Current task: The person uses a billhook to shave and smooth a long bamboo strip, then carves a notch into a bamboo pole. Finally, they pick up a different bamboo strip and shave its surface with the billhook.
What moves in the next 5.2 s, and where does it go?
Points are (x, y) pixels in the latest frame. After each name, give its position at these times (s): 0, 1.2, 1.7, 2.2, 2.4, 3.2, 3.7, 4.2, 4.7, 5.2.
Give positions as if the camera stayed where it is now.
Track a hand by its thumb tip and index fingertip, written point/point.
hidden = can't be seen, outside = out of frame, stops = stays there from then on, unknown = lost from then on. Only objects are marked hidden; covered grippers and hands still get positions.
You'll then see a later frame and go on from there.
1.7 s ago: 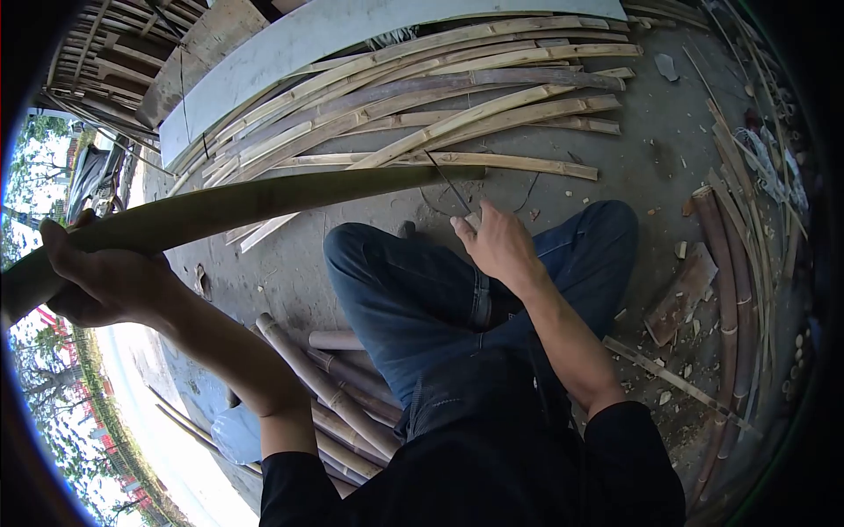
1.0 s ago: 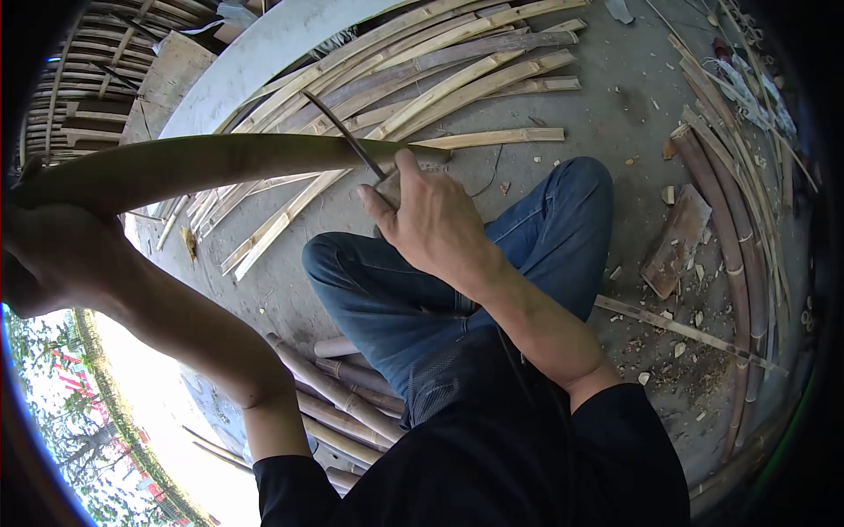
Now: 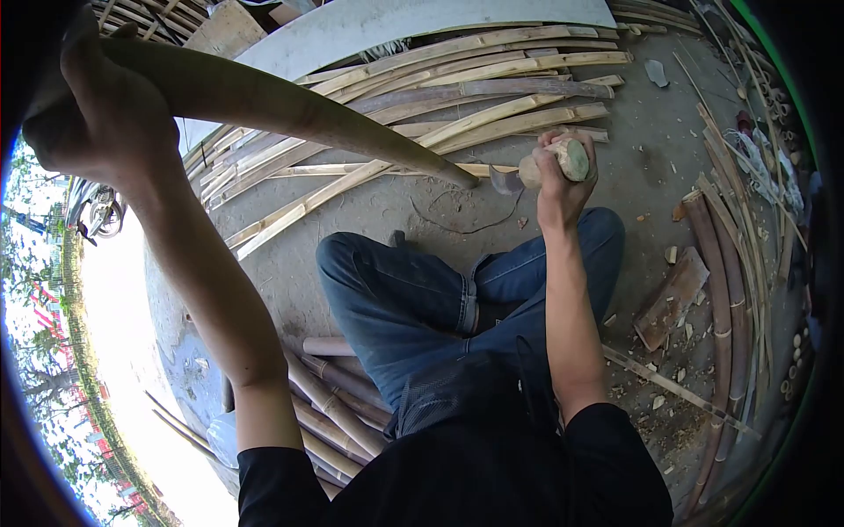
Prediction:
long green bamboo strip: (264, 101) (252, 122) (246, 126) (267, 114) (275, 106) (258, 138) (251, 143) (256, 123) (258, 123) (263, 146)
billhook with wooden handle: (525, 174) (442, 138) (443, 120) (446, 107) (452, 160) (542, 153) (511, 220) (509, 169) (470, 175) (480, 190)
right hand: (535, 149)/(551, 143) (425, 93)/(448, 82) (413, 112)/(428, 101) (418, 107)/(434, 95) (444, 127)/(458, 118) (562, 172)/(577, 163) (505, 258)/(510, 221) (527, 175)/(546, 159) (501, 170)/(527, 165) (451, 181)/(469, 172)

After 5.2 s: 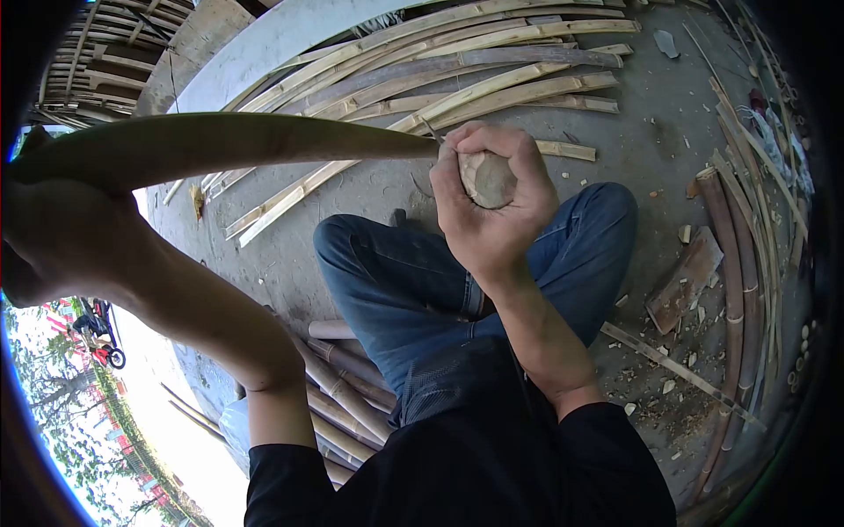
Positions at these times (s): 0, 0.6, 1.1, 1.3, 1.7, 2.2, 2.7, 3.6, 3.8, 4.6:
long green bamboo strip: (224, 140) (222, 148) (212, 150) (219, 153) (232, 148) (234, 173) (222, 198) (230, 191) (242, 187) (230, 175)
billhook with wooden handle: (472, 169) (529, 177) (427, 215) (419, 183) (414, 178) (388, 189) (435, 170) (443, 172) (401, 185) (372, 193)
right hand: (439, 159)/(458, 148) (561, 185)/(557, 188) (441, 271)/(437, 214) (423, 245)/(432, 169) (430, 231)/(445, 172) (413, 233)/(422, 176) (429, 225)/(439, 170) (430, 213)/(447, 171) (416, 217)/(427, 173) (392, 229)/(404, 177)

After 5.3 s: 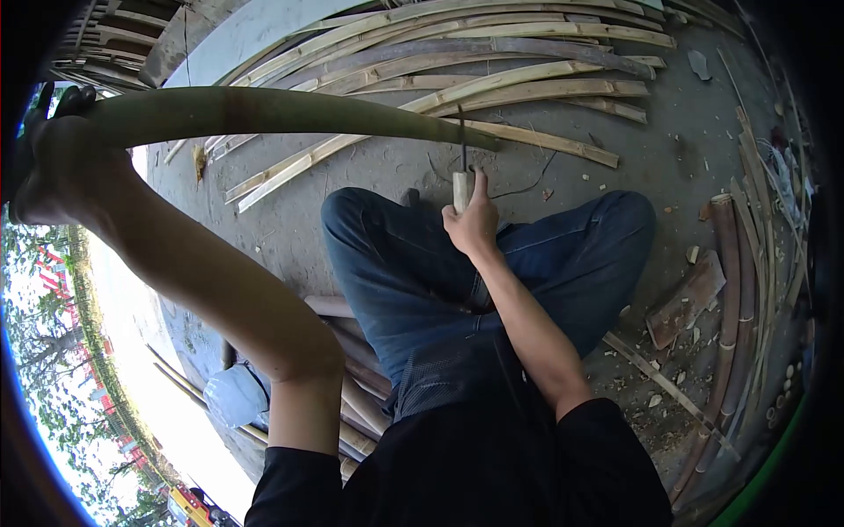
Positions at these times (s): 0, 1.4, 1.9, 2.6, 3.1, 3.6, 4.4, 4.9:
long green bamboo strip: (237, 109) (297, 30) (266, 28) (282, 52) (296, 60) (310, 67) (298, 57) (299, 73)
billhook with wooden handle: (463, 169) (466, 52) (466, 100) (453, 104) (467, 93) (456, 104) (448, 107) (422, 108)
right hand: (449, 207)/(471, 166) outside (497, 34)/(468, 46) (484, 17)/(451, 40) (535, 21)/(491, 22) (503, 29)/(471, 42) (459, 73)/(443, 87) (436, 83)/(420, 90)

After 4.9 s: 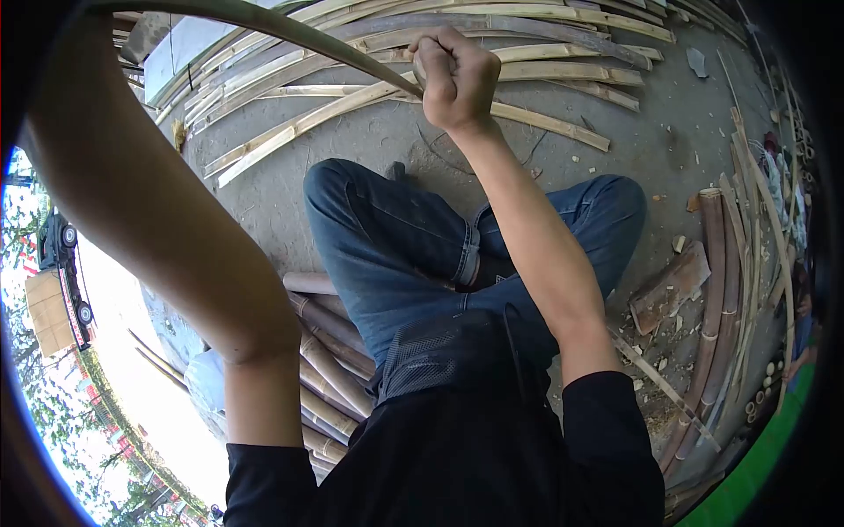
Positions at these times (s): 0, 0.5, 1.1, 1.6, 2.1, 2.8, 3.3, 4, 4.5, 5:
long green bamboo strip: (290, 30) (289, 28) (273, 23) (346, 44) (291, 28) (230, 82) (219, 54) (264, 33) (245, 58) (238, 70)
billhook with wooden handle: (421, 72) (466, 82) (478, 71) (485, 75) (433, 65) (557, 116) (502, 172) (454, 151) (436, 155) (421, 155)
right hand: (438, 47)/(419, 55) (518, 20)/(477, 31) outside outside (452, 23)/(426, 33) (595, 106)/(600, 104) (530, 202)/(496, 181) (445, 191)/(463, 160) (434, 195)/(444, 176) (413, 199)/(423, 178)

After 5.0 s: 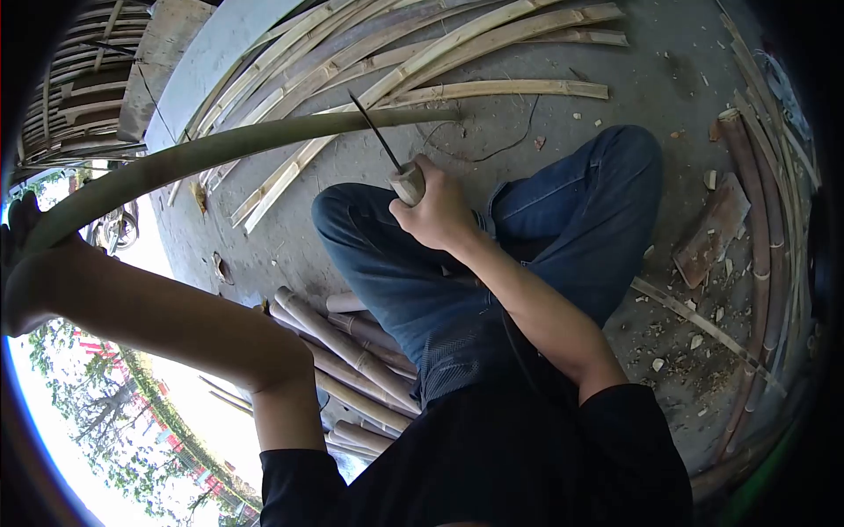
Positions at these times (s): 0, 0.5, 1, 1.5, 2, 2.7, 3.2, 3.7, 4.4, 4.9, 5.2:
long green bamboo strip: (198, 155) (196, 151) (204, 170) (202, 197) (198, 196) (204, 207) (213, 212) (213, 197) (206, 208) (198, 225) (196, 220)
billhook with wooden handle: (398, 167) (409, 161) (401, 165) (418, 155) (422, 146) (413, 151) (396, 171) (403, 177) (393, 182) (485, 115) (480, 134)
right hand: (402, 213)/(408, 188) (407, 197)/(420, 174) (404, 193)/(414, 171) (421, 183)/(436, 163) (434, 169)/(438, 151) (423, 177)/(425, 150) (408, 205)/(412, 183) (404, 213)/(412, 190) (400, 213)/(403, 192) (465, 159)/(480, 120) (396, 189)/(395, 132)

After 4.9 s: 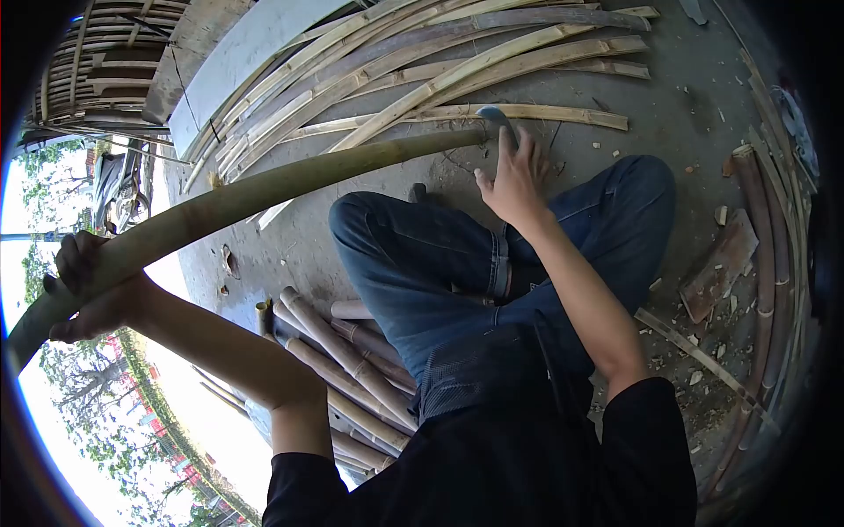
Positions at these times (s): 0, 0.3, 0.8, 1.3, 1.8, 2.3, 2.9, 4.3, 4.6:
long green bamboo strip: (218, 208) (216, 202) (227, 197) (235, 190) (230, 206) (216, 179) (217, 120) (261, 101) (236, 81)
billhook with wooden handle: (509, 136) (504, 152) (504, 152) (507, 152) (489, 174) (422, 121) (429, 114) (418, 14) (431, 5)
left hand: (58, 336)/(59, 286) (49, 334)/(49, 277) (47, 327)/(47, 273) (49, 304)/(52, 239) (52, 327)/(52, 269) (52, 358)/(55, 253) (72, 293)/(101, 182) unknown
right hand: (486, 177)/(504, 140) (417, 199)/(422, 143) (403, 204)/(402, 144) (501, 183)/(522, 153) (496, 183)/(514, 165) (434, 50)/(456, 49) (425, 55)/(435, 56) outside/(394, 4) outside

